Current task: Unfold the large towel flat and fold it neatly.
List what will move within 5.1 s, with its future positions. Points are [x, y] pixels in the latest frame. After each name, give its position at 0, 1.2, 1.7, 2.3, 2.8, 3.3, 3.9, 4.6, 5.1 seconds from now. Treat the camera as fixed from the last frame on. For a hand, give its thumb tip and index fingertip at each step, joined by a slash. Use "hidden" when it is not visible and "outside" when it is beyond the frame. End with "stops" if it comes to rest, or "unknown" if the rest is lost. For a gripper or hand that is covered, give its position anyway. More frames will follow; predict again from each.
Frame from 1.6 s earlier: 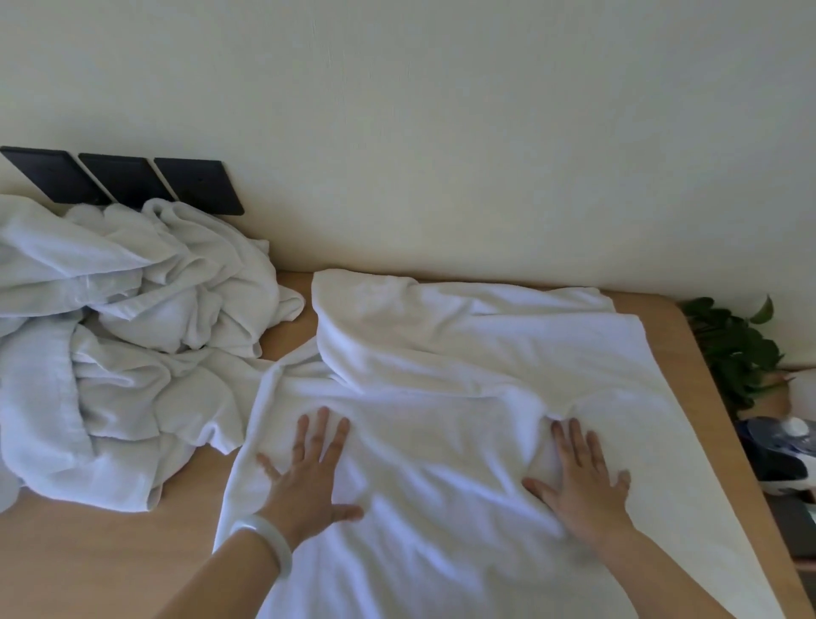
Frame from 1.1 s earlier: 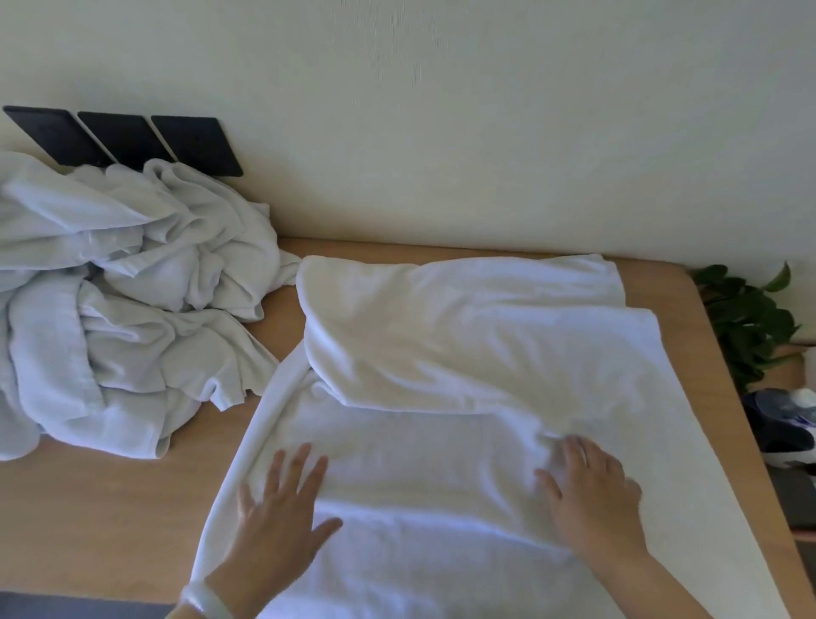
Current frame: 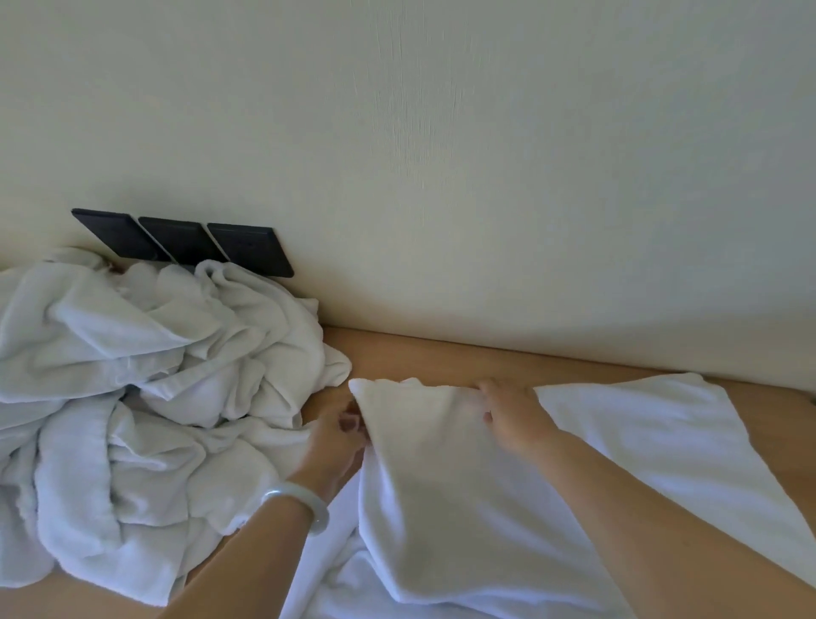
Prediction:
large white towel: [523, 536] [501, 481] [471, 486] [471, 474] [480, 484] [484, 491] [506, 561] [515, 586] [537, 509]
left hand: [371, 439]/[377, 407] [383, 346]/[355, 335] [309, 271]/[310, 249] [319, 284]/[318, 282] [394, 433]/[394, 399] [402, 437]/[390, 397] [437, 611]/[426, 536] [468, 561]/[464, 495] [558, 418]/[557, 385]
right hand: [489, 407]/[477, 383] [604, 351]/[603, 337] [568, 358]/[577, 336] [543, 327]/[546, 328] [473, 436]/[464, 412] [473, 406]/[481, 387] [600, 598]/[665, 556] [702, 602]/[722, 566] [753, 491]/[767, 486]

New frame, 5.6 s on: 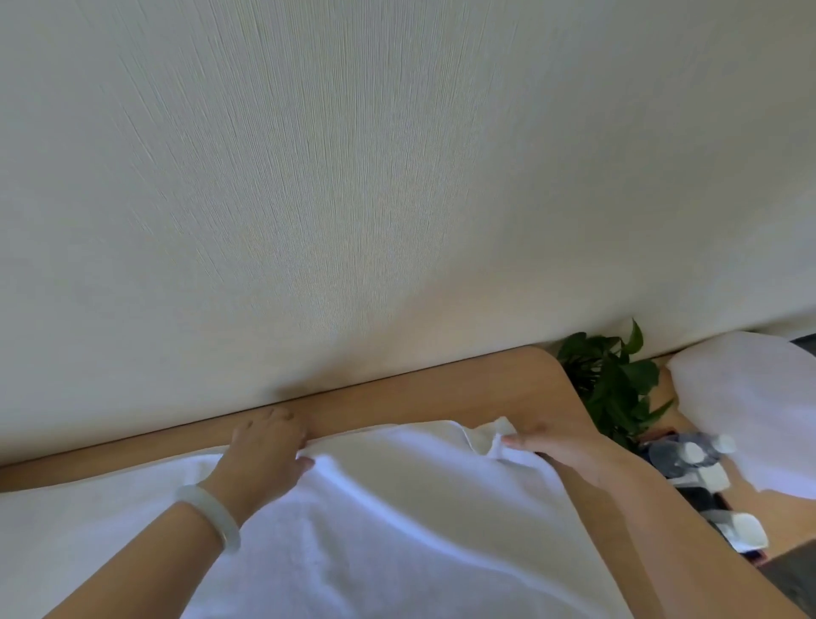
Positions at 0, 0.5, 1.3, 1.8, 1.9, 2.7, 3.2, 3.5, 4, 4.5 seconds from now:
large white towel: [331, 562] [345, 546] [322, 548] [323, 548] [326, 541] [323, 544] [307, 553] [311, 544] [320, 545] [296, 591]
left hand: [322, 447]/[310, 434] [296, 453]/[284, 438] [258, 484]/[263, 455] [283, 438]/[270, 439] [264, 437]/[260, 437] [189, 447]/[187, 443] [374, 514]/[372, 463] [422, 501]/[423, 452] [416, 490]/[412, 438] [377, 584]/[375, 520]
right hand: [494, 439]/[497, 423] [525, 404]/[524, 398] [533, 392]/[541, 407] [529, 386]/[534, 394] [528, 379]/[533, 385] [503, 351]/[514, 364] [561, 450]/[565, 463] [563, 517]/[588, 528] [580, 503]/[587, 510] [458, 541]/[462, 490]

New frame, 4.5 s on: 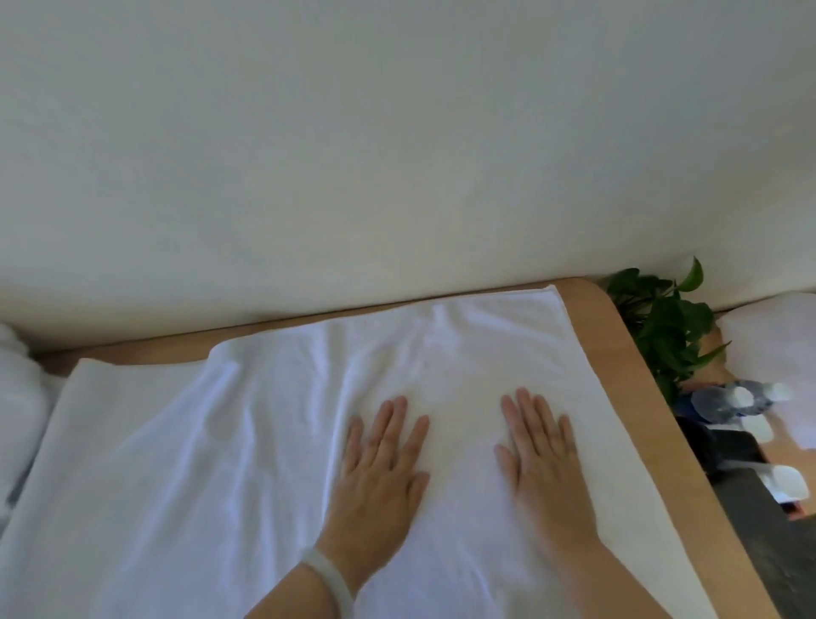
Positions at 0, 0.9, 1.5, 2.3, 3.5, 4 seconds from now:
large white towel: [344, 472] [350, 470] [345, 453] [343, 474] [344, 465] [363, 507]
left hand: [419, 473]/[418, 420] [203, 426]/[185, 390] [155, 402]/[135, 377] [233, 472]/[212, 426] [425, 416]/[418, 370] [316, 576]/[309, 511]
right hand: [497, 445]/[502, 402] [323, 431]/[341, 398] [421, 344]/[448, 310] [417, 419]/[437, 382] [486, 356]/[498, 317] [357, 545]/[368, 487]

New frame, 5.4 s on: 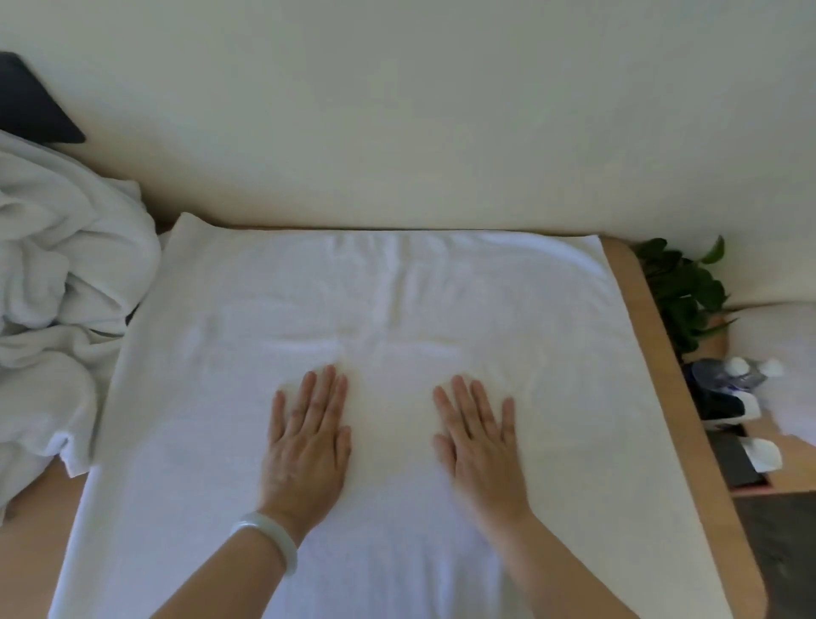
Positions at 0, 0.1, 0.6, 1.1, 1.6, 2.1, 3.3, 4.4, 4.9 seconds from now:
large white towel: [389, 421] [386, 420] [395, 427] [433, 357] [427, 357] [407, 366] [433, 398] [431, 432] [384, 427]
left hand: [340, 428]/[337, 381] [341, 429]/[337, 382] [321, 459]/[304, 411] [314, 329]/[296, 291] [363, 376]/[356, 336] [411, 406]/[411, 361] [370, 466]/[363, 414] [246, 523]/[218, 471] [388, 532]/[386, 473]
right hand: [441, 434]/[440, 394] [490, 433]/[496, 392] [491, 449]/[505, 419] [509, 326]/[523, 295] [469, 364]/[482, 333] [495, 371]/[506, 340] [568, 470]/[595, 431] [416, 480]/[427, 429] [508, 492]/[515, 443]

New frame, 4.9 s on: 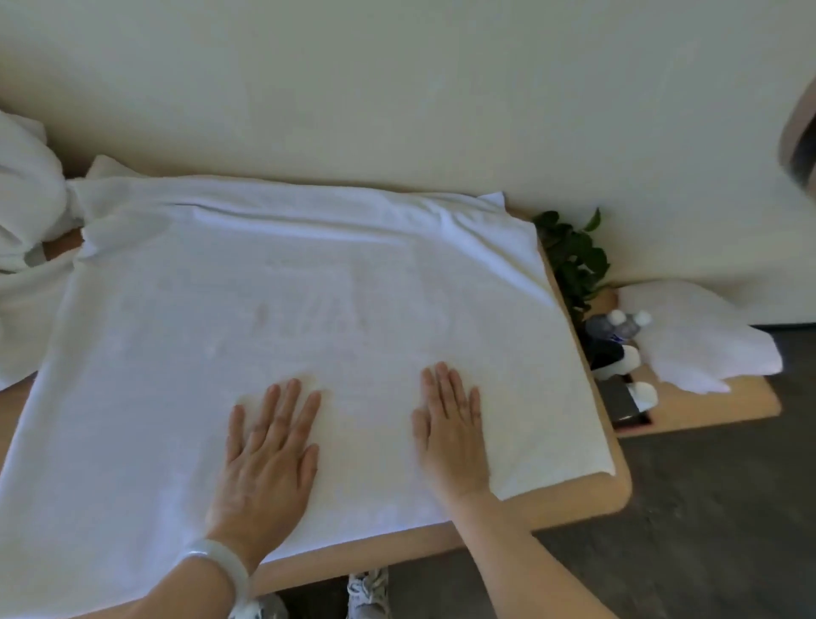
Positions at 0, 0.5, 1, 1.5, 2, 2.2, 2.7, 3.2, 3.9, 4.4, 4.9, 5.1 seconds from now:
large white towel: [306, 357] [327, 350] [356, 356] [355, 350] [362, 313] [364, 291] [356, 278] [362, 328] [357, 394] [335, 376] [361, 335] [358, 335]
left hand: [309, 448]/[308, 398] [315, 445]/[314, 396] [222, 553]/[240, 556] [193, 535]/[212, 524] [60, 466]/[76, 407] [104, 303]/[107, 282] [262, 320]/[221, 261] [259, 422]/[209, 345] [78, 440]/[99, 397] [14, 412]/[42, 389] [125, 291]/[131, 257] [200, 249]/[198, 227]
right hand: [421, 407]/[429, 369] [583, 422]/[596, 399] [478, 532]/[456, 521] [493, 510]/[479, 501] [571, 378]/[570, 370] [533, 285]/[531, 281] [384, 312]/[412, 261] [390, 397]/[425, 332] [387, 402]/[373, 371] [442, 368]/[457, 368] [420, 265]/[407, 270] [389, 266]/[383, 252]

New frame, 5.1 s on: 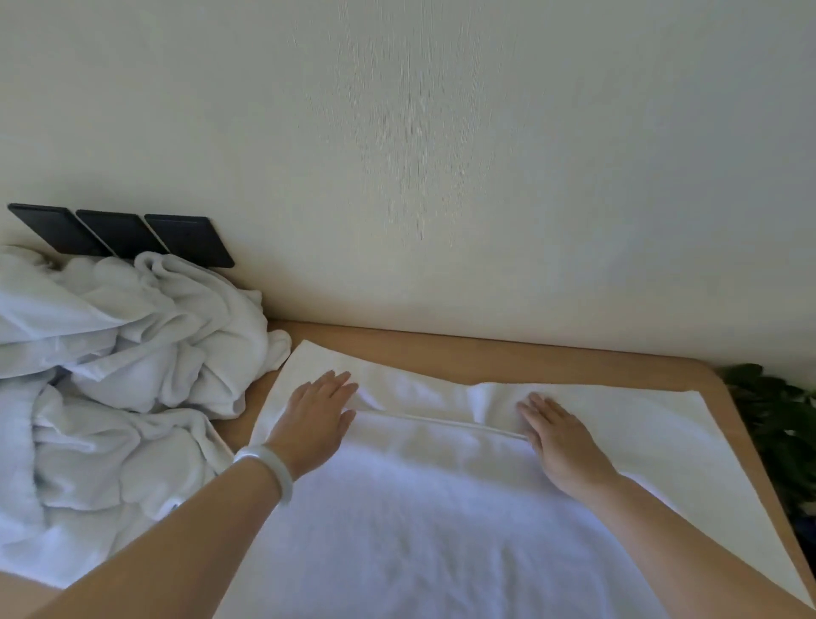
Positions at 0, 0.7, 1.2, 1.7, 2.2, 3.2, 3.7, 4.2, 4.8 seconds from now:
large white towel: [491, 504] [478, 474] [465, 485] [455, 469] [431, 446] [431, 430] [430, 435] [452, 453] [479, 539]
left hand: [354, 410]/[354, 381] [322, 404]/[297, 385] [306, 410]/[308, 403] [305, 421]/[305, 406] [295, 356]/[290, 339] [301, 352]/[297, 344] [306, 332]/[299, 345] [230, 344]/[217, 349] outside/[16, 462]
right hand: [531, 430]/[524, 408] [523, 455]/[527, 429] [536, 458]/[540, 440] [493, 460]/[500, 452] [474, 382]/[476, 382] [477, 374]/[476, 371] [467, 387]/[493, 378] [541, 393]/[569, 405] [698, 489]/[742, 501]

